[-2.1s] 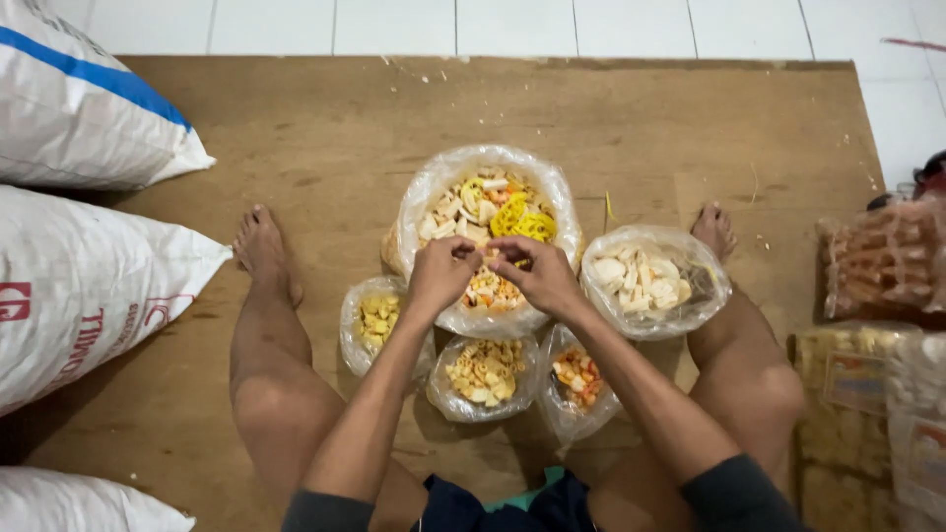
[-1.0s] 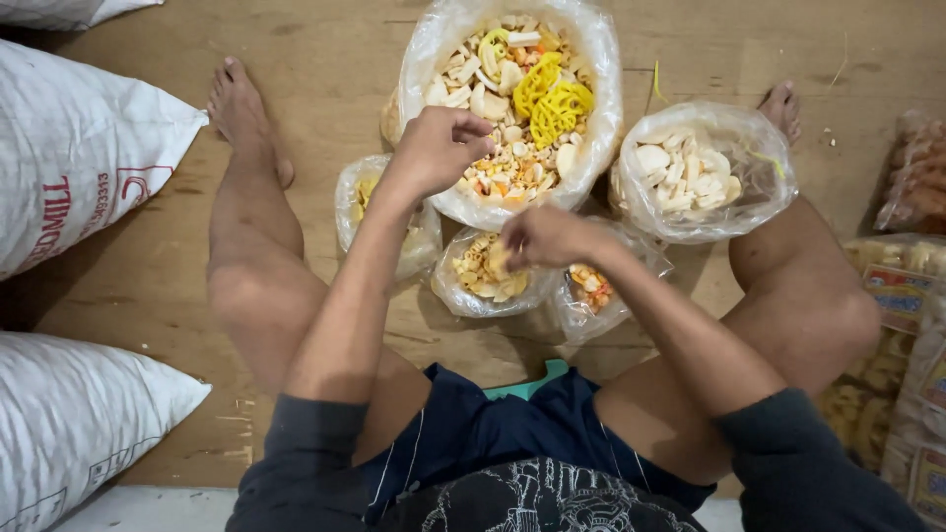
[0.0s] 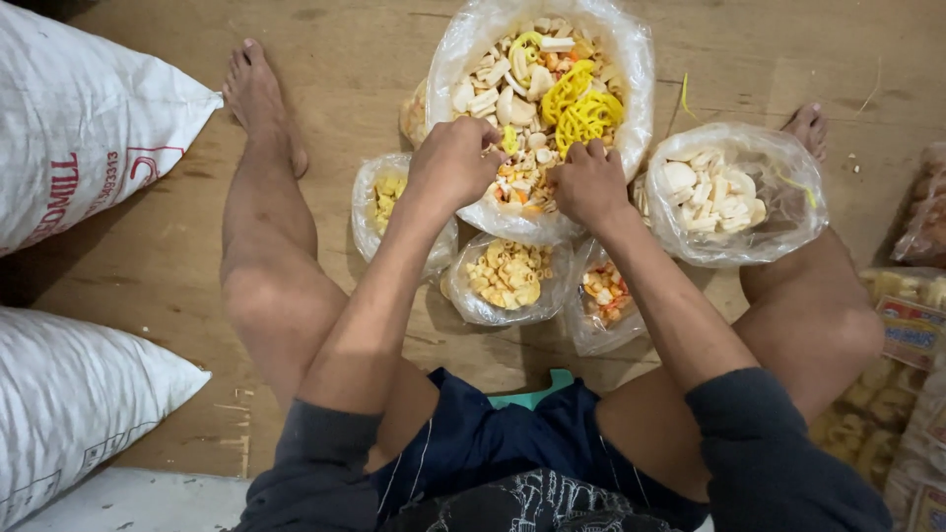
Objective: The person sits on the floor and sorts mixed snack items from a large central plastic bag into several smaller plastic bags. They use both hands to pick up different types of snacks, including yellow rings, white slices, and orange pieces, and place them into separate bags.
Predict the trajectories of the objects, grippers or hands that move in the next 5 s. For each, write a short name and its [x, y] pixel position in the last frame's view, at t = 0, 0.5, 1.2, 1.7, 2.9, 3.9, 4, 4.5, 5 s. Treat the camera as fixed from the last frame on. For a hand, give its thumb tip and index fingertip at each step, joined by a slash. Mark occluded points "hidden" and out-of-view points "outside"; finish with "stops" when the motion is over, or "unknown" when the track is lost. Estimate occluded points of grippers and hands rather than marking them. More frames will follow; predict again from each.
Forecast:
left hand: [500, 158]/[499, 144] [504, 161]/[503, 147] [498, 160]/[497, 147] [498, 158]/[495, 146] [512, 160]/[509, 160] [504, 171]/[500, 167] [480, 159]/[473, 150] [491, 176]/[485, 173] [480, 170]/[475, 166]
right hand: [558, 188]/[556, 188] [560, 176]/[565, 170] [556, 185]/[561, 177] [564, 175]/[562, 172] [567, 170]/[572, 167] [540, 214]/[533, 214] [532, 245]/[523, 237] [544, 188]/[542, 180] [550, 188]/[548, 178]

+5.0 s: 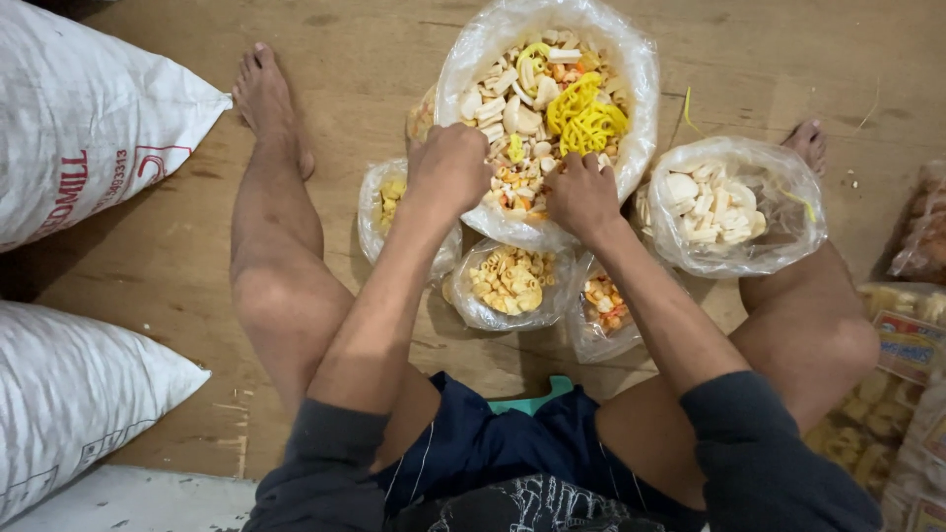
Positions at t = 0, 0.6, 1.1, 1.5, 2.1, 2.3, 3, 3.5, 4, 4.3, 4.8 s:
left hand: [488, 177]/[482, 173] [487, 191]/[494, 185] [489, 182]/[491, 192] [495, 184]/[497, 192] [493, 188]/[499, 181] [498, 232]/[495, 230] [481, 247]/[471, 234] [477, 201]/[478, 206] [481, 210]/[483, 222] [480, 212]/[482, 222] [501, 215]/[500, 214]
right hand: [555, 196]/[552, 186] [527, 213]/[513, 199] [510, 213]/[506, 197] [507, 216]/[509, 204] [504, 220]/[505, 206] [510, 216]/[516, 209] [508, 199]/[512, 186] [535, 268]/[528, 255] [510, 219]/[506, 215] [511, 223]/[510, 216] [534, 235]/[539, 233]

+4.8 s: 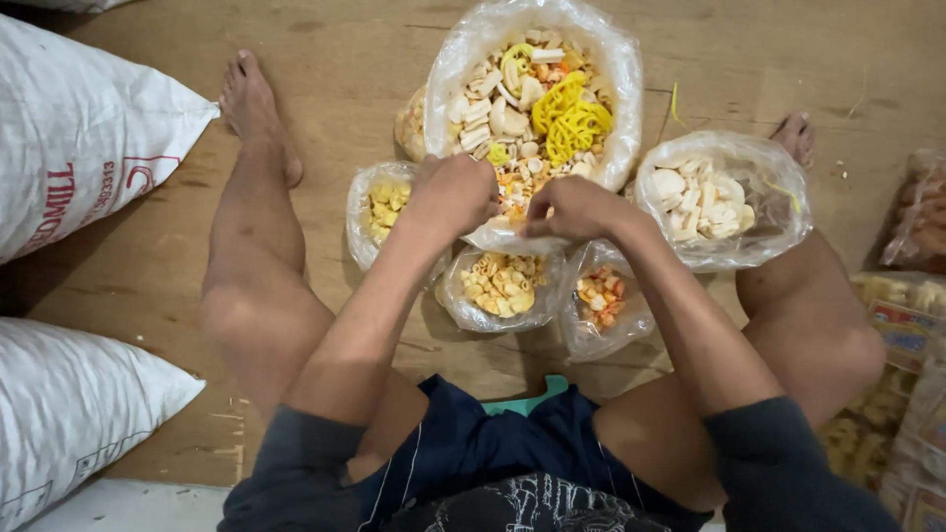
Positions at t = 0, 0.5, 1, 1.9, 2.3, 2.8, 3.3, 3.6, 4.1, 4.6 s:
white snack stick: hidden hidden hidden [536, 198] hidden hidden hidden [672, 162] hidden hidden
left hand: [488, 216]/[487, 215] [479, 230]/[469, 216] [473, 224]/[465, 212] [636, 350]/[619, 347] [690, 364]/[690, 357] [592, 292]/[578, 318] [489, 187]/[496, 197] [493, 188]/[493, 178] [484, 198]/[493, 177] [464, 182]/[470, 180]
right hand: [520, 235]/[527, 233] [571, 183]/[567, 170] [512, 213]/[510, 203] [558, 178]/[565, 191] [546, 192]/[551, 196] [568, 178]/[562, 181] [686, 170]/[692, 170] [673, 176]/[677, 159] [561, 186]/[565, 171] [560, 177]/[569, 170]

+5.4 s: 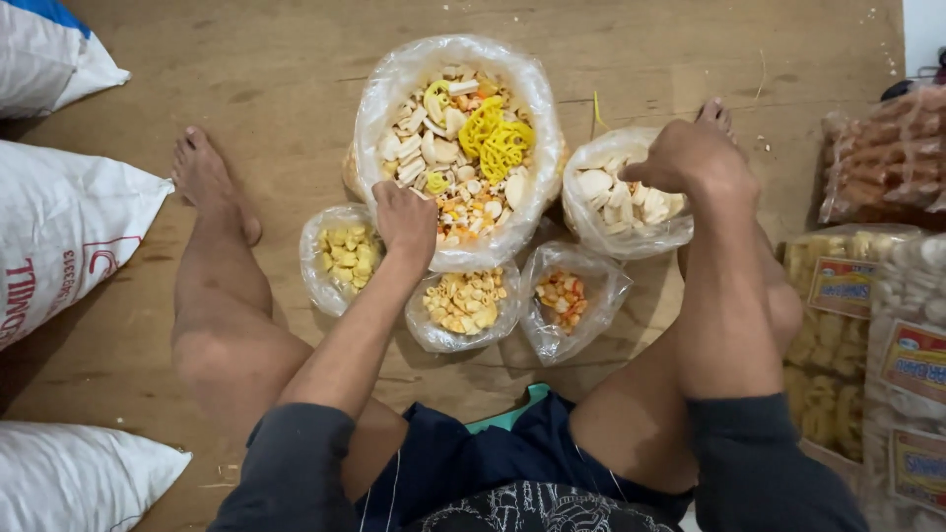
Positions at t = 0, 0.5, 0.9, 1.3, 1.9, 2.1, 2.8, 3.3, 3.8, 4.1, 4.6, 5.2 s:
white snack stick: hidden hidden hidden hidden hidden hidden [505, 177] [638, 178] hidden hidden hidden hidden
white snack stick: hidden hidden hidden hidden hidden hidden hidden hidden hidden [483, 191] [533, 178] hidden
left hand: [413, 215]/[414, 221] [416, 210]/[418, 217] [427, 203]/[427, 212] [497, 188]/[496, 184] [409, 182]/[410, 183] [406, 182]/[406, 184] [494, 194]/[494, 178] [414, 210]/[416, 218] [413, 209]/[418, 208] [473, 202]/[471, 188] [497, 197]/[491, 178] [432, 221]/[435, 222]
right hand: [617, 189]/[655, 170] [583, 192]/[600, 189] [532, 215]/[530, 201] [520, 194]/[520, 176] [618, 197]/[622, 177] [599, 196]/[601, 176] [513, 186]/[509, 160] [612, 190]/[628, 181] [613, 191]/[619, 171] [532, 215]/[522, 180] [543, 191]/[547, 178] [608, 198]/[611, 179]

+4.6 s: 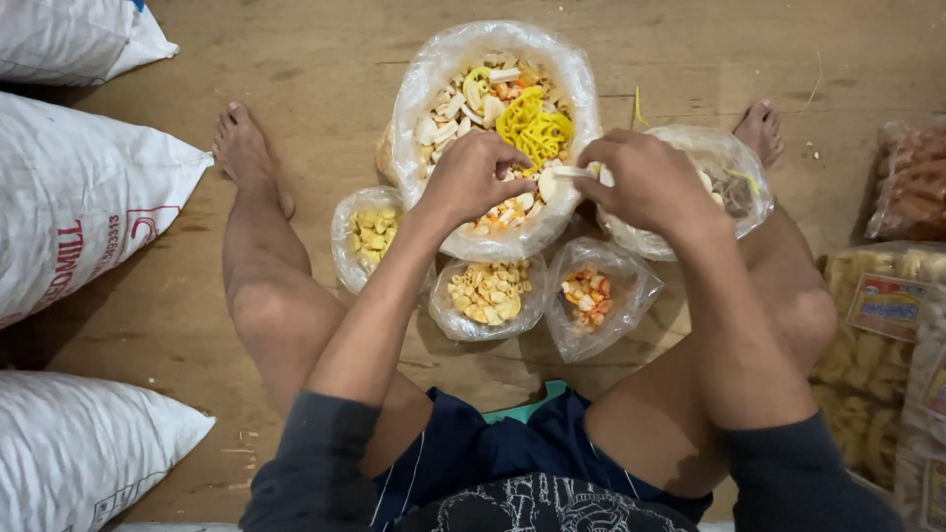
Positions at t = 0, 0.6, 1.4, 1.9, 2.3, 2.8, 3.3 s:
left hand: [532, 189]/[528, 169] [463, 210]/[466, 211] [515, 200]/[508, 193] [497, 133]/[488, 129] [430, 149]/[440, 156] [478, 177]/[470, 164] [569, 249]/[566, 234]
right hand: [580, 185]/[585, 172] [647, 196]/[651, 177] [589, 212]/[588, 184] [602, 186]/[614, 175] [650, 203]/[671, 176] [596, 200]/[598, 177] [592, 243]/[596, 231]

